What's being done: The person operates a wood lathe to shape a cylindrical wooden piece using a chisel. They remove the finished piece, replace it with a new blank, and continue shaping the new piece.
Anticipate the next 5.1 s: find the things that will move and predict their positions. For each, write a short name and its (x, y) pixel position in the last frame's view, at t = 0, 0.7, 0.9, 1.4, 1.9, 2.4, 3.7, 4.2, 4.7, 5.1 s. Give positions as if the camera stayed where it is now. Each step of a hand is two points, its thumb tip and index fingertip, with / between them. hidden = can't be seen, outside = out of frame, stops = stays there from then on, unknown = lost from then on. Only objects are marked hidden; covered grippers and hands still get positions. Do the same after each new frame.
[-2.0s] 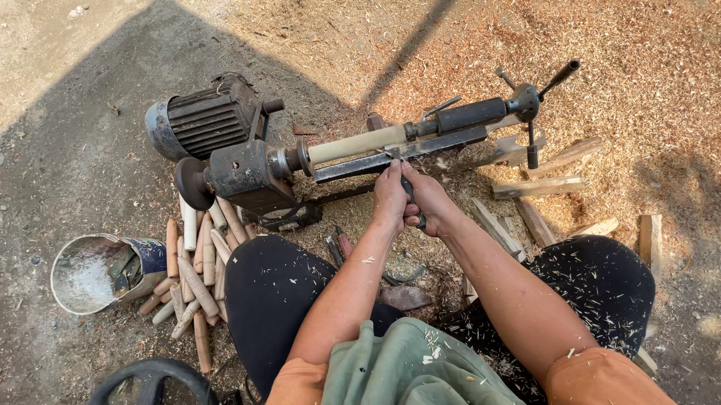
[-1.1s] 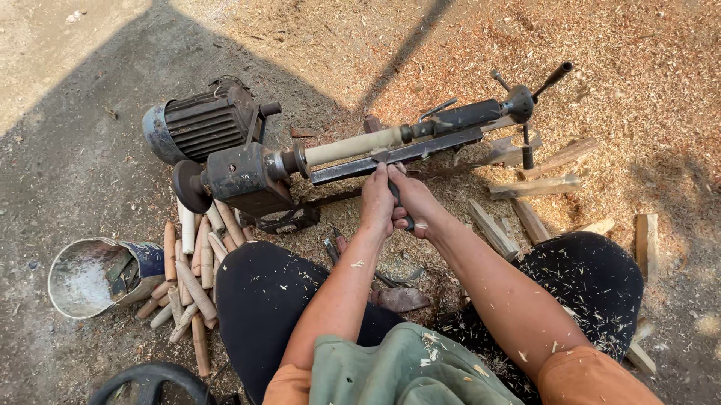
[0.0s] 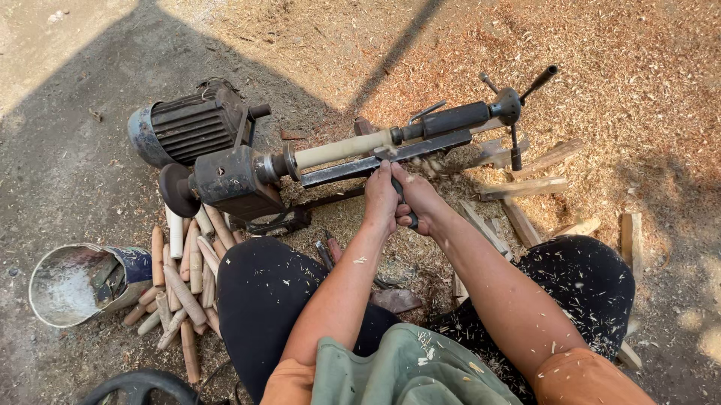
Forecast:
wide chisel with dark handle: (399, 190) (404, 190) (403, 187) (397, 188) (377, 197) (363, 204) (395, 186) (378, 196) (359, 198) (343, 203)
left hand: (382, 161)/(399, 173) (385, 157)/(402, 167) (383, 161)/(400, 171) (378, 162)/(398, 169) (361, 168)/(377, 180) (349, 173)/(364, 186) (381, 159)/(397, 173) (364, 165)/(380, 178) (343, 171)/(356, 180) (330, 170)/(347, 183)
right hand: (394, 163)/(392, 184) (395, 164)/(393, 185) (399, 161)/(394, 181) (388, 161)/(388, 184) (372, 171)/(371, 196) (355, 176)/(356, 201) (390, 163)/(390, 186) (372, 169)/(373, 194) (351, 170)/(353, 198) (337, 175)/(337, 202)

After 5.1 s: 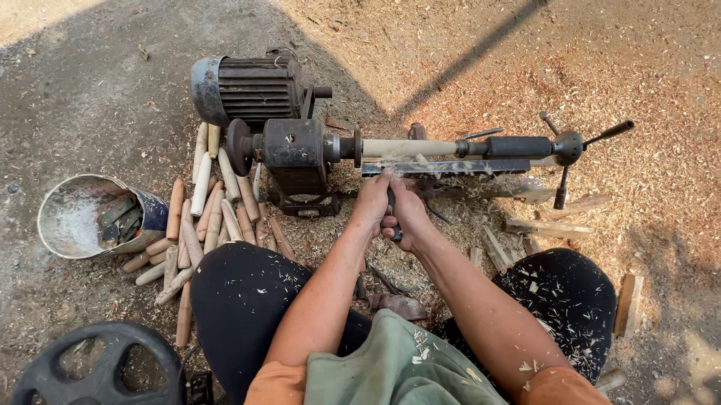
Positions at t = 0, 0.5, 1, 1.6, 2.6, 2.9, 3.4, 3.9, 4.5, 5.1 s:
wide chisel with dark handle: (391, 201) (384, 200) (373, 204) (376, 204) (435, 206) (456, 203) (453, 204) (427, 199) (401, 200) (380, 204)
left hand: (386, 167)/(396, 184) (377, 172)/(385, 186) (367, 171)/(378, 180) (374, 175)/(380, 191) (426, 177)/(436, 191) (444, 175)/(451, 192) (444, 175)/(455, 192) (419, 170)/(429, 188) (395, 168)/(405, 185) (377, 161)/(374, 169)
right hand: (396, 173)/(388, 199) (388, 177)/(380, 198) (378, 178)/(368, 199) (384, 181)/(372, 190) (446, 180)/(437, 199) (464, 178)/(457, 202) (457, 179)/(448, 200) (430, 176)/(422, 199) (404, 172)/(396, 193) (378, 169)/(364, 191)

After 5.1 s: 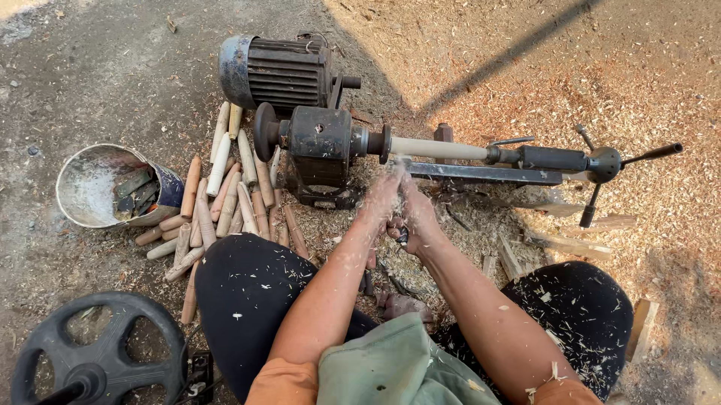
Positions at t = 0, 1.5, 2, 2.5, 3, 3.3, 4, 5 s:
wide chisel with dark handle: (401, 204) (426, 207) (467, 209) (454, 209) (405, 220) (387, 226) (380, 258) (403, 217)
narrow all-metal chisel: (395, 281) (395, 281) (395, 281) (395, 281) (395, 281) (395, 281) hidden (463, 213)
left hand: (402, 160)/(396, 167) (423, 174)/(427, 191) (460, 175)/(467, 193) (449, 176)/(457, 198) (384, 176)/(375, 207) (374, 167)/(366, 194) (439, 199)/(421, 217) (477, 177)/(490, 189)
right hand: (406, 169)/(388, 190) (436, 184)/(425, 197) (477, 182)/(464, 205) (464, 185)/(452, 205) (400, 206)/(402, 226) (390, 224)/(396, 230) (381, 276)/(389, 267) (488, 186)/(483, 199)

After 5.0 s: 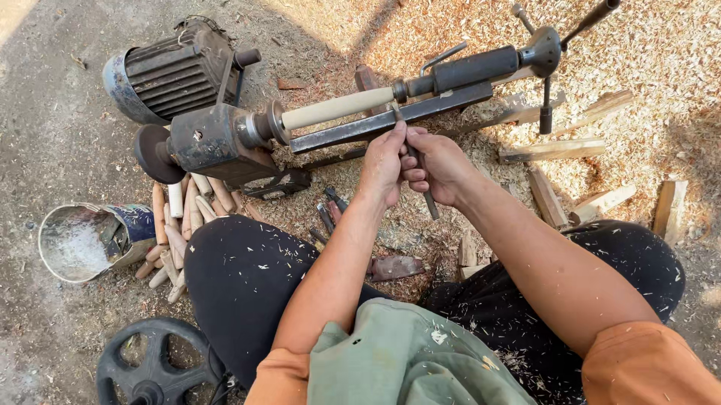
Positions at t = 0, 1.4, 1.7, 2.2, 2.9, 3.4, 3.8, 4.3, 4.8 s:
left hand: (398, 125)/(421, 132) (391, 120)/(414, 129) (391, 117)/(414, 126) (393, 117)/(415, 127) (397, 120)/(419, 127) (397, 117)/(414, 127) (394, 116)/(414, 123) (394, 118)/(410, 125) (393, 116)/(405, 128)

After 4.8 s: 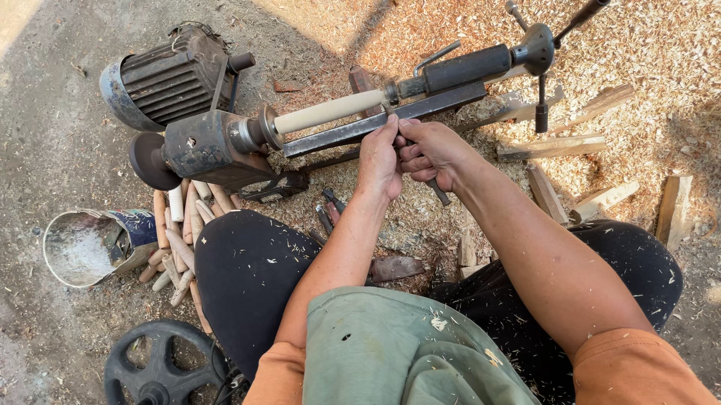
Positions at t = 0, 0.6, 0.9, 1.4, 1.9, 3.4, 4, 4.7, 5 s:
narrow all-metal chisel: (415, 155) (415, 156) (415, 158) (414, 169) (392, 188) (398, 168) stops
pointed chisel with red handle: (332, 211) (332, 211) (332, 211) (332, 211) (332, 211) (351, 154) (349, 147) stops
left hand: (389, 116)/(402, 127) (391, 117)/(410, 123) (391, 118)/(413, 124) (377, 170)/(366, 193) (227, 175)/(240, 184) (330, 138)/(354, 154) (325, 128)/(358, 138) stops
right hand: (401, 122)/(405, 139) (400, 122)/(405, 141) (399, 126)/(405, 142) (389, 148)/(399, 171) (383, 190)/(389, 183) (331, 180)/(338, 180) (332, 141)/(338, 165) stops

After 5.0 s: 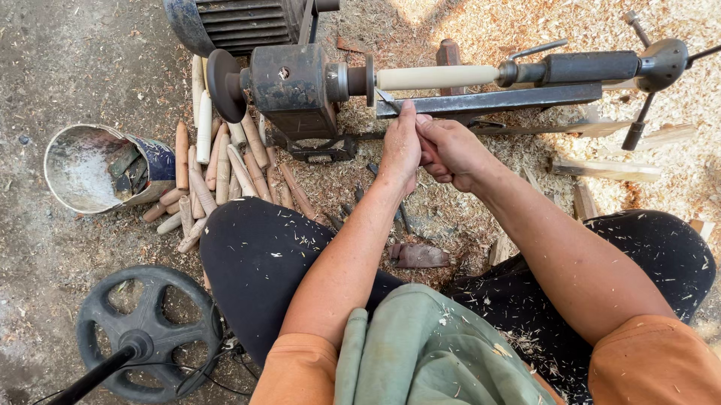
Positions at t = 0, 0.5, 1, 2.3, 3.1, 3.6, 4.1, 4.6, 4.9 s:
pointed chisel with red handle: (417, 130) (431, 138) (436, 144) (441, 142) (473, 141) (475, 140) (479, 142) (481, 143) (484, 149)
left hand: (404, 103)/(431, 122) (418, 112)/(440, 131) (424, 111)/(443, 131) (429, 111)/(444, 134) (457, 113)/(473, 133) (459, 110)/(474, 131) (461, 113)/(478, 135) (465, 111)/(481, 133) (466, 118)/(480, 140)
right hand: (422, 115)/(427, 147) (424, 142)/(428, 143) (428, 145)/(440, 145) (434, 142)/(441, 146) (463, 142)/(466, 146) (463, 141)/(467, 147) (468, 141)/(470, 148) (470, 145)/(472, 151) (469, 148)/(472, 149)

